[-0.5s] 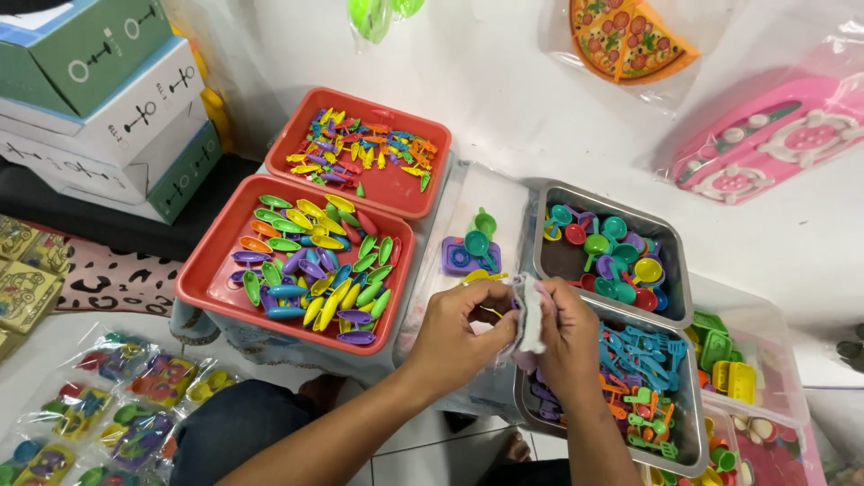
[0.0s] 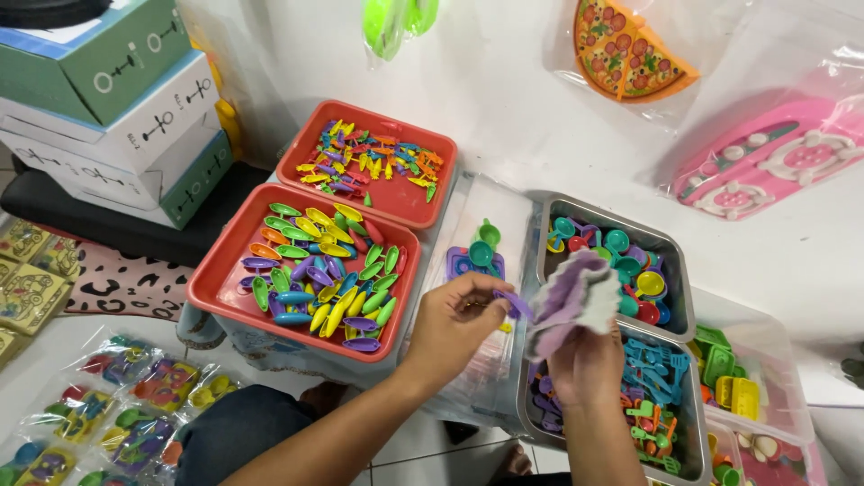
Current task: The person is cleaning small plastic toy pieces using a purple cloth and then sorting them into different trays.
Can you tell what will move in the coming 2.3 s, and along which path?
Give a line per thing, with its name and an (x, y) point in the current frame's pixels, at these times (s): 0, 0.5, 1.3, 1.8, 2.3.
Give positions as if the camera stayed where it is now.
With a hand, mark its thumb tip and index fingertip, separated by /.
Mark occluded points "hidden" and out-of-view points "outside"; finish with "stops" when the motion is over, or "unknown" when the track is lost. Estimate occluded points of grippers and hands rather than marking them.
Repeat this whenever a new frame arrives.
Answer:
purple and white cloth: (572, 302) (531, 311) (543, 316) (529, 318) (532, 319)
small purple plastic toy utensil: (513, 302) (486, 277) (524, 298) (509, 299) (513, 290)
left hand: (505, 309)/(512, 290) (494, 293)/(492, 279) (514, 324)/(525, 307) (511, 315)/(517, 301) (514, 302)/(525, 296)
right hand: (590, 297)/(583, 276) (566, 302)/(551, 287) (543, 316)/(542, 283) (527, 310)/(531, 295) (536, 309)/(533, 291)

